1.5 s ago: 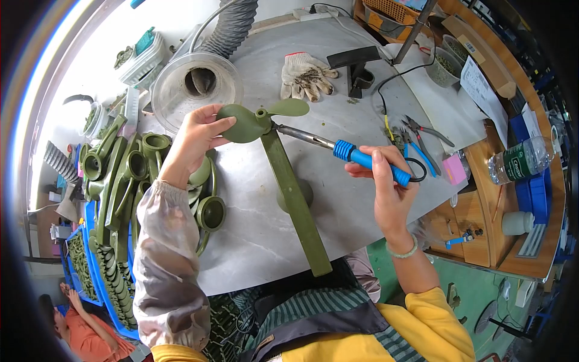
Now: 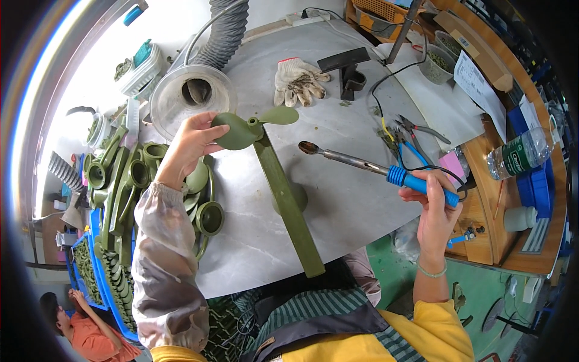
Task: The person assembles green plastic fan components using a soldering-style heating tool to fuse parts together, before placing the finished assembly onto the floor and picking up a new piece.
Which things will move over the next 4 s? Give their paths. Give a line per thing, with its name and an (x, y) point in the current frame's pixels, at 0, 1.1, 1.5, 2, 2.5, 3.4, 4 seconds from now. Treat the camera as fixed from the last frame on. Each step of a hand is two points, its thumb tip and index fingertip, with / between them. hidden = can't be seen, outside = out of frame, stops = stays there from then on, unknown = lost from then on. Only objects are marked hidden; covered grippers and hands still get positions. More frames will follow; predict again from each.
soldering iron with blue handle: (391, 174) (363, 90) (363, 83) (360, 87) stops
long green plastic bar: (286, 201) (278, 197) (246, 225) (215, 248) (208, 247) (231, 282) (239, 216)
green two-blade propeller: (254, 124) (279, 123) (245, 168) (193, 237) (174, 234) (205, 295) (242, 148)
left hand: (225, 126)/(227, 120) (291, 269)/(282, 247) (243, 299)/(238, 272) (202, 319)/(201, 292) (195, 321)/(193, 305) (190, 311)/(192, 287) (241, 289)/(233, 263)
right hand: (434, 176)/(416, 177) (391, 92)/(380, 91) (389, 88)/(377, 86) (385, 93)/(373, 91) (382, 93)/(372, 92) (389, 93)/(375, 91) (392, 92)/(379, 90)

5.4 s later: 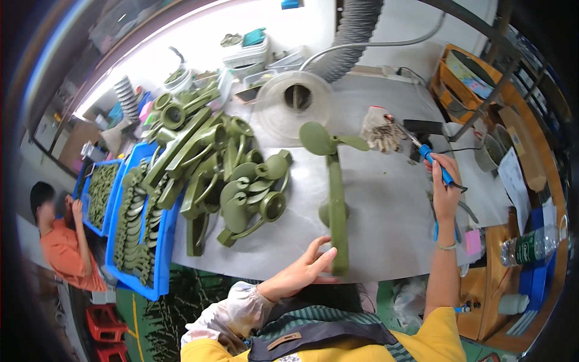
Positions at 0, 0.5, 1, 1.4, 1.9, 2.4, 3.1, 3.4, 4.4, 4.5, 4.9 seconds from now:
soldering iron with blue handle: (424, 150) (432, 157) (438, 166) (440, 169) (450, 180) (449, 177) (451, 178) (454, 181) (457, 191) (458, 192) (465, 202)
green two-blade propeller: (238, 199) (238, 199) (239, 201) (220, 212) (284, 202) (283, 251) (295, 259) (309, 196) (329, 162) stops
left hand: (333, 252)/(334, 244) (236, 211)/(216, 188) (237, 219)/(228, 204) (206, 227)/(206, 207) (261, 213)/(264, 202) (273, 269)/(273, 253) (274, 262)/(273, 253) (283, 198)/(286, 187) (309, 157)/(311, 150) (310, 155)/(313, 148) (313, 152)/(318, 146)
right hand: (437, 164)/(433, 158) (451, 172)/(443, 166) (458, 182)/(450, 175) (461, 185)/(454, 178) (470, 197)/(463, 188) (469, 193)/(462, 185) (471, 195)/(464, 187) (475, 198)/(467, 190) (478, 208)/(470, 200) (479, 209)/(471, 201) (489, 220)/(480, 211)

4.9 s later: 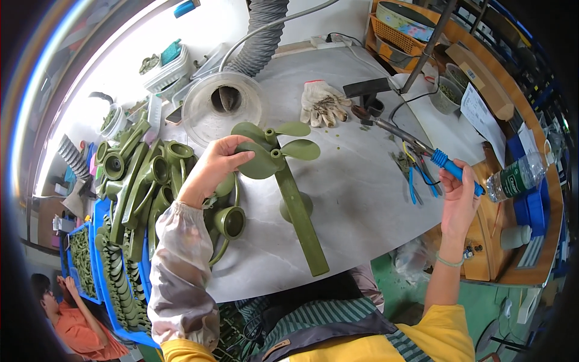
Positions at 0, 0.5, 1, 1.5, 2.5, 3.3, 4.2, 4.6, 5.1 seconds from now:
soldering iron with blue handle: (436, 157) (441, 187) (399, 202) (390, 201) (377, 195) (353, 187) stops
right hand: (468, 169)/(456, 162) (484, 195)/(469, 192) (444, 201)/(428, 203) (434, 200)/(417, 202) (421, 194)/(404, 196) (387, 192)/(374, 190) stops

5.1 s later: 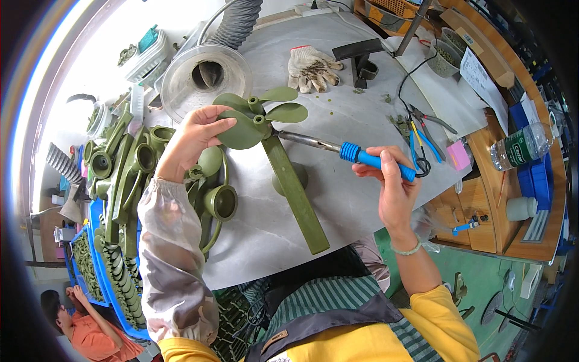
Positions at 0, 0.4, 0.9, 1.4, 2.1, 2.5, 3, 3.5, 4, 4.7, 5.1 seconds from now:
soldering iron with blue handle: (346, 151) (346, 152) (351, 150) (383, 165) (394, 178) (397, 176) (401, 174) (423, 177) (440, 196) (415, 211) (405, 210)
green two-blade propeller: hidden hidden hidden hidden hidden (161, 212) (237, 235) (239, 192) (274, 148) (268, 142) (269, 141)
left hand: (231, 120)/(235, 112) (232, 119)/(236, 112) (233, 119)/(237, 113) (233, 121)/(235, 113) (187, 212)/(176, 198) (155, 209)/(147, 195) (216, 243)/(205, 223) (212, 198)/(212, 185) (244, 152)/(247, 143) (242, 142)/(245, 136) (242, 139)/(247, 132)
right hand: (386, 154)/(370, 155) (386, 153)/(371, 153) (393, 151)/(376, 151) (430, 165)/(412, 169) (446, 176)/(429, 179) (449, 175)/(430, 179) (453, 173)/(434, 176) (469, 184)/(453, 183) (486, 206)/(470, 203) (462, 215)/(448, 213) (454, 214)/(439, 212)

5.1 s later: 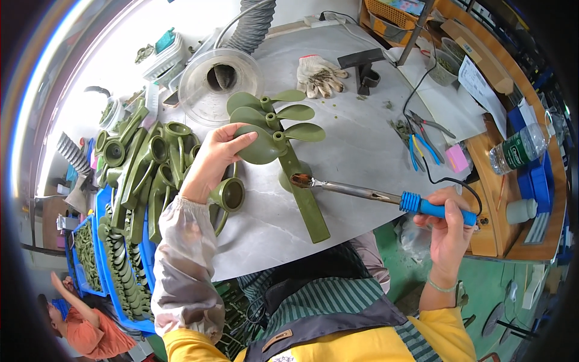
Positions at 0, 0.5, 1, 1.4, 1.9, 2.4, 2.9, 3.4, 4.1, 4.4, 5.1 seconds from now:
soldering iron with blue handle: (402, 200) (393, 194) (386, 191) (384, 192) (372, 179) (359, 176) (358, 175) (360, 175) (360, 173) (360, 171) (389, 187)
right hand: (449, 203)/(434, 201) (440, 195)/(423, 197) (432, 194)/(416, 196) (427, 195)/(413, 196) (413, 184)/(400, 183) (397, 184)/(385, 181) (394, 183)/(383, 182) (398, 183)/(384, 181) (398, 179)/(385, 178) (398, 179)/(384, 178) (431, 190)/(419, 188)

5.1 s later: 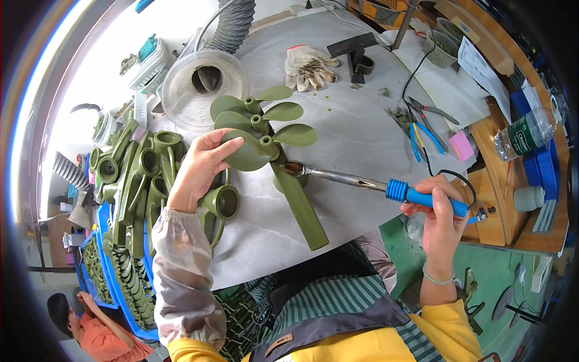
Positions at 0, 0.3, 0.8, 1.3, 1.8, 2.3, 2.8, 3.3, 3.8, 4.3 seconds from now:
soldering iron with blue handle: (389, 188) (400, 193) (403, 200) (419, 200) (422, 204) (435, 208) (436, 223) (419, 232) (399, 223) (380, 210)
green two-blade propeller: hidden hidden (202, 173) (239, 244) (239, 240) (263, 190) (281, 172) (278, 165) stops
left hand: (240, 139)/(245, 133) (218, 135)/(224, 127) (187, 191)/(176, 181) (218, 263)/(227, 249) (222, 249)/(211, 228) (233, 203)/(230, 186) (251, 173)/(251, 164) (250, 164)/(252, 153) stops
right hand: (436, 191)/(422, 188) (450, 193)/(432, 194) (455, 198)/(437, 200) (470, 202)/(453, 203) (472, 205)/(453, 207) (481, 216)/(464, 214) (481, 231)/(466, 229) (465, 236)/(450, 234) (445, 231)/(432, 226) (426, 217)/(413, 214)

